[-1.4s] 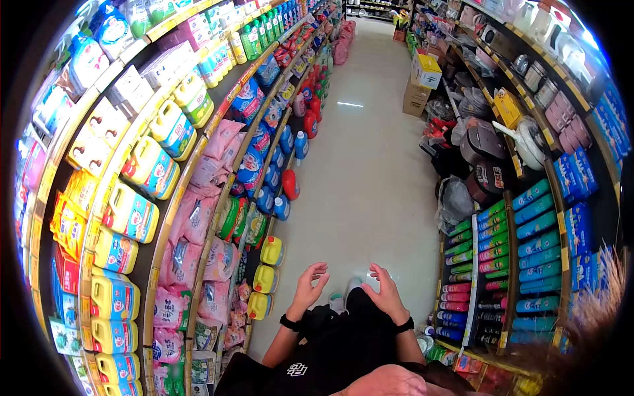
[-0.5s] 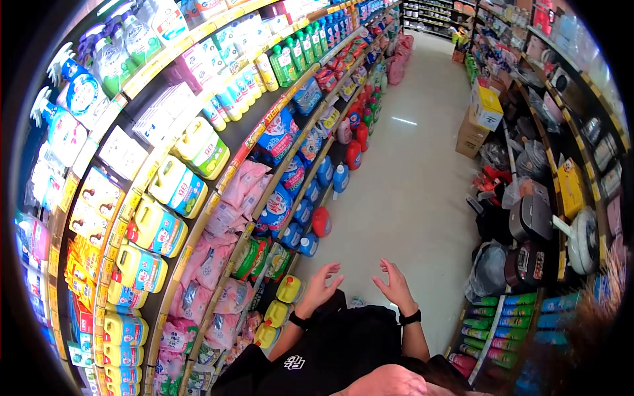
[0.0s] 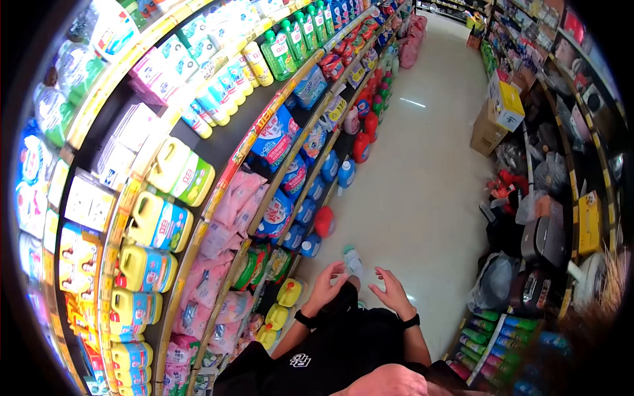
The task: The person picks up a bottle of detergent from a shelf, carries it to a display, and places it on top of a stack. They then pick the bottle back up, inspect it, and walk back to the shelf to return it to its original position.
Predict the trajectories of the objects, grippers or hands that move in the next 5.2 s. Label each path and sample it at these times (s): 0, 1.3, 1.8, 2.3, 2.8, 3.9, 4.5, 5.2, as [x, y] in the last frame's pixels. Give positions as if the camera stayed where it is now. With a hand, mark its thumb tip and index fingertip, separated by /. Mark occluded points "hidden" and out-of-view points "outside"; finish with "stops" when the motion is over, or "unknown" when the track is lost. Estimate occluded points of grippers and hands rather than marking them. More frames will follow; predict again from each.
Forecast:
yellow detergent bottle with red cap and blue label: [214, 108] hidden hidden [225, 88] [260, 185] [296, 338] [246, 382] outside
left hand: [347, 276]/[343, 263] [225, 109]/[219, 107] [225, 119]/[217, 118] [239, 104]/[220, 99] [271, 179]/[247, 187] [298, 325]/[288, 340] [247, 370]/[244, 380] outside
right hand: [371, 287]/[377, 268] [217, 100]/[214, 97] [231, 119]/[226, 116] [239, 100]/[232, 89] [282, 188]/[264, 184] [313, 320]/[296, 335] [259, 367]/[249, 379] outside

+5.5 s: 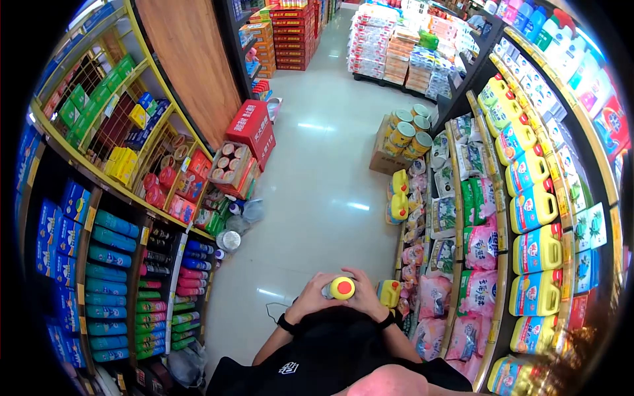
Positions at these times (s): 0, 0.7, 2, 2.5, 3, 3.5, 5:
yellow detergent bottle with red cap and blue label: [340, 289] [333, 191] [331, 78] [329, 64] [330, 46] [328, 39] [315, 14]
left hand: [346, 304]/[345, 278] [341, 202]/[337, 183] [333, 82]/[331, 76] [332, 66]/[330, 61] [334, 47]/[330, 45] [331, 41]/[326, 39] [318, 15]/[315, 14]
right hand: [339, 301]/[341, 276] [336, 207]/[336, 186] [329, 87]/[330, 80] [328, 73]/[330, 70] [330, 53]/[331, 50] [327, 45]/[326, 42] [316, 17]/[315, 15]

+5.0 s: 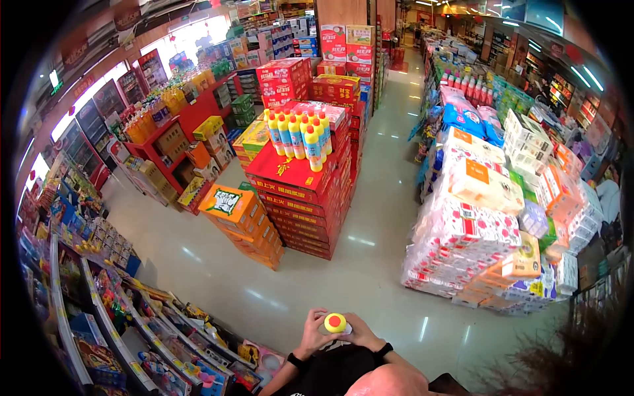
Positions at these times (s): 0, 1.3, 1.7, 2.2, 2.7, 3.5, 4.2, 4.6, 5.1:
yellow detergent bottle with red cap and blue label: [334, 325] [302, 184] [300, 167] [300, 150] [303, 156] [309, 150] [309, 150] [309, 150] hidden
left hand: [344, 335]/[335, 317] [306, 184]/[301, 166] [305, 168]/[300, 159] [307, 158]/[301, 146] [305, 166]/[298, 156] [308, 165]/[297, 158] [305, 175]/[294, 169] [332, 291]/[327, 288] [363, 330]/[368, 322]
right hand: [335, 337]/[336, 317] [304, 195]/[309, 181] [300, 181]/[312, 175] [306, 176]/[315, 168] [308, 171]/[316, 165] [311, 175]/[318, 165] [347, 335]/[353, 341] [322, 360]/[318, 364] [314, 372]/[312, 372]

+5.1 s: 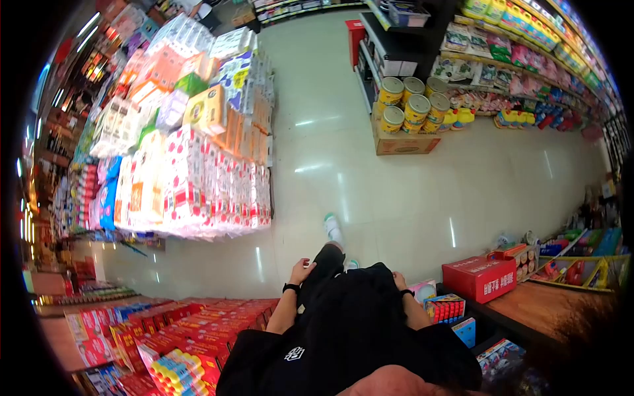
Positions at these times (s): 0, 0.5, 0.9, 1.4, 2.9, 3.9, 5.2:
left hand: [316, 262]/[308, 259] [335, 212]/[331, 210] [351, 176]/[346, 175] [398, 157]/[392, 159] [492, 123]/[487, 125] [530, 121]/[526, 120] [587, 111]/[587, 110]
right hand: [386, 275]/[388, 274] [396, 262]/[395, 262] [416, 224]/[412, 228] [437, 228]/[431, 232] [518, 178]/[515, 183] [545, 171]/[542, 175] [594, 121]/[595, 122]

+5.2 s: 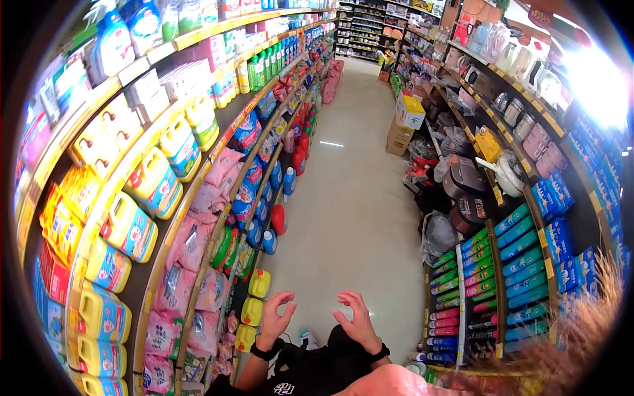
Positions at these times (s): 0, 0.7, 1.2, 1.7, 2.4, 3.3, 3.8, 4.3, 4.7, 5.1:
yellow detergent bottle with yellow cap and red-lettered label: [243, 76] [243, 76] [243, 76] [243, 76] [243, 76] [247, 79] [254, 79] [272, 101] [272, 127] [292, 162]
left hand: [294, 304]/[292, 294] [327, 212]/[323, 205] [329, 187]/[324, 181] [302, 142]/[297, 138] [265, 95]/[261, 94] [251, 79]/[241, 78] [256, 85]/[245, 82] [275, 107]/[262, 112] [286, 120]/[275, 131] [307, 147]/[295, 162]
right hand: [333, 311]/[339, 295] [359, 211]/[360, 201] [348, 181]/[346, 176] [316, 151]/[313, 147] [277, 103]/[272, 97] [242, 72]/[240, 70] [255, 78]/[251, 72] [281, 94]/[269, 87] [286, 119]/[270, 127] [291, 159]/[286, 166]

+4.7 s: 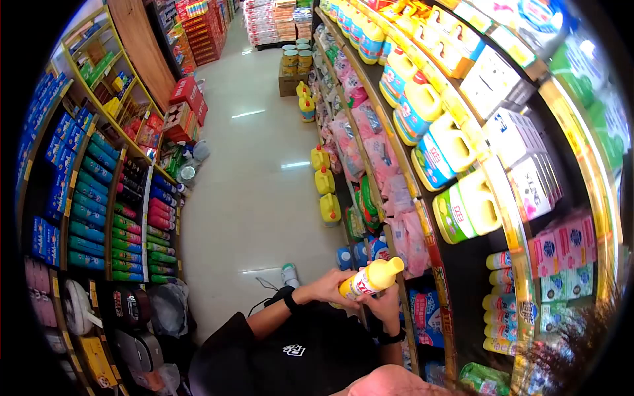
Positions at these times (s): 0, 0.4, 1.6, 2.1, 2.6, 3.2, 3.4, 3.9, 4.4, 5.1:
yellow detergent bottle with yellow cap and red-lettered label: [369, 279] [306, 238] [237, 119] [225, 102] [193, 91] [205, 73] [211, 63] [222, 49] [230, 41] [227, 28]
left hand: [357, 307]/[364, 281] [292, 265]/[305, 246] [239, 130]/[239, 126] [225, 112]/[226, 105] [199, 95]/[202, 91] [209, 76]/[211, 70] [214, 66]/[216, 60] [225, 51]/[227, 48] [232, 42]/[234, 40] [229, 29]/[230, 27]
right hand: [352, 297]/[367, 268] [306, 233]/[310, 227] [227, 119]/[230, 112] [215, 103]/[217, 96] [188, 89]/[189, 80] [201, 71]/[202, 65] [208, 61]/[209, 54] [220, 47]/[221, 41] [229, 40]/[230, 34] [227, 27]/[226, 23]

